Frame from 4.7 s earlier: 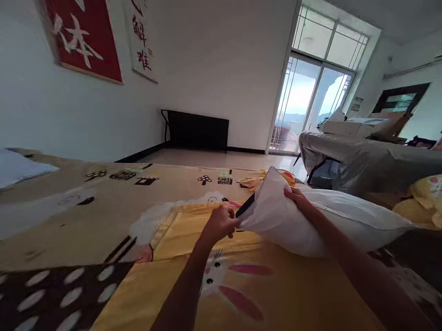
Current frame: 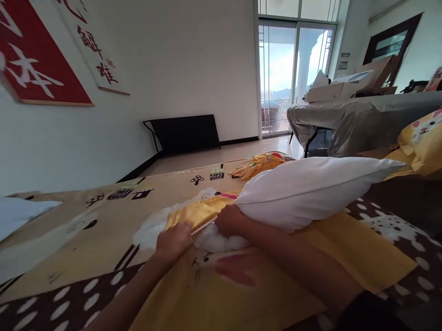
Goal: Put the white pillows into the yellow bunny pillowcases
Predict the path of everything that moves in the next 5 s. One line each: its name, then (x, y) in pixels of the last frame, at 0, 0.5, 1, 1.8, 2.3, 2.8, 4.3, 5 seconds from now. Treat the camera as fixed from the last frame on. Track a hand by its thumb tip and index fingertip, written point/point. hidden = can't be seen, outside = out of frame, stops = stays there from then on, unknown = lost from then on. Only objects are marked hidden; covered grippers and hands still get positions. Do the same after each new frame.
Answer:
white pillow: (300, 195) (309, 204) (311, 223) (309, 236) (308, 232) (307, 229) (302, 208) (302, 200)
yellow bunny pillowcase: (252, 276) (250, 287) (247, 302) (189, 292) (186, 221) (184, 223) (221, 245) (231, 245)
left hand: (186, 235)/(188, 232) (198, 212)/(198, 218) (199, 223)/(200, 229) (200, 212)/(204, 206) (223, 194)/(226, 189) (217, 214)/(221, 209) (210, 194)/(212, 193) (208, 201)/(205, 198)
right hand: (221, 229)/(222, 226) (216, 216)/(220, 219) (214, 233)/(207, 228) (237, 230)/(218, 227) unknown

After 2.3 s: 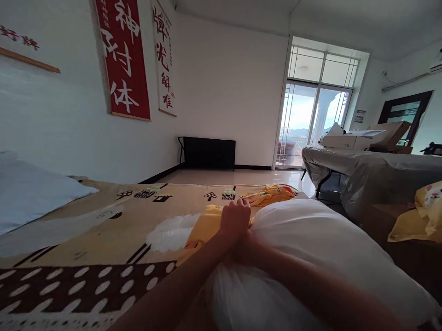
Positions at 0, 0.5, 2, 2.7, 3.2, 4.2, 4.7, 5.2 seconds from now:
white pillow: (311, 266) (311, 263) (308, 245) (310, 237) (297, 233) (302, 230) hidden hidden
yellow bunny pillowcase: (207, 228) (204, 230) (226, 262) (235, 266) (230, 272) (250, 262) (218, 247) (228, 253)
left hand: (241, 212)/(243, 208) (232, 229)/(234, 226) (228, 211)/(228, 210) (223, 217)/(220, 213) (222, 217)/(222, 216) (247, 241)/(245, 241) (262, 243)/(258, 244) (245, 223)/(247, 214)

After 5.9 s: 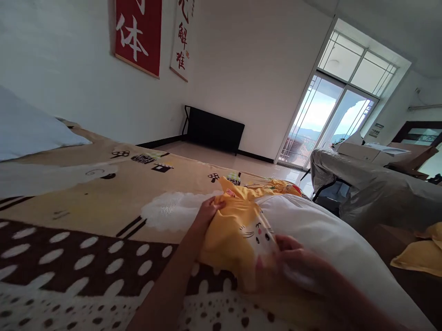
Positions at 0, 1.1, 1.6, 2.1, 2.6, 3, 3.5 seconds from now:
yellow bunny pillowcase: (242, 241) (235, 238) (245, 228) (228, 234) (232, 237) (231, 242) (231, 237)
right hand: (272, 260)/(259, 247) (231, 226)/(231, 220) (260, 208)/(258, 211) (226, 241)/(230, 236) (230, 241)/(226, 243) (229, 243)/(228, 240) (228, 250)/(233, 249)

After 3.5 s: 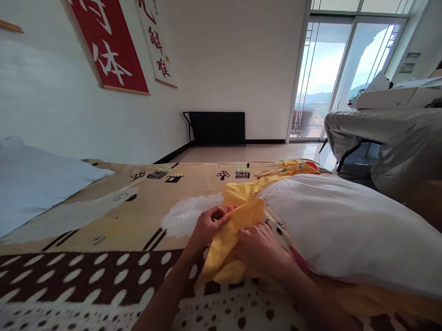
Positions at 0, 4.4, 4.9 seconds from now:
yellow bunny pillowcase: (238, 234) (249, 230) (244, 230)
left hand: (232, 216)/(225, 222) (229, 234)/(235, 214) (221, 213)/(228, 205)
right hand: (236, 249)/(243, 246) (224, 239)/(219, 241) (224, 242)/(222, 221)

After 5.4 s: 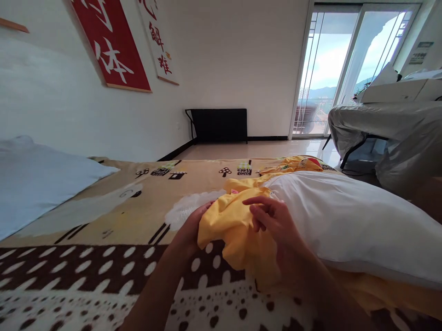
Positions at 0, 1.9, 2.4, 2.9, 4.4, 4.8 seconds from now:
yellow bunny pillowcase: (245, 234) (251, 235) (251, 231) (249, 229) (256, 232) (256, 232)
right hand: (250, 207)/(242, 206) (240, 222)/(237, 219) (247, 209)/(248, 212) (240, 218)/(243, 221) (248, 213)/(239, 210) (252, 202)/(249, 205)

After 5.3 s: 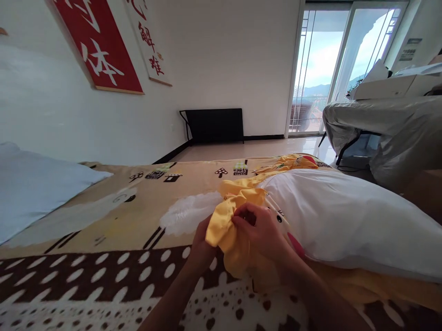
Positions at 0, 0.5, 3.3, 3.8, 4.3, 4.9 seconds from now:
yellow bunny pillowcase: (245, 230) (245, 229) (265, 247) (233, 248) (224, 251) (220, 249)
left hand: (230, 227)/(231, 220) (228, 225)/(220, 217) unknown
right hand: (233, 218)/(233, 221) (233, 218)/(236, 221) (294, 242)/(297, 239) (262, 275)/(274, 273) (269, 267)/(269, 276) (236, 254)/(239, 255)

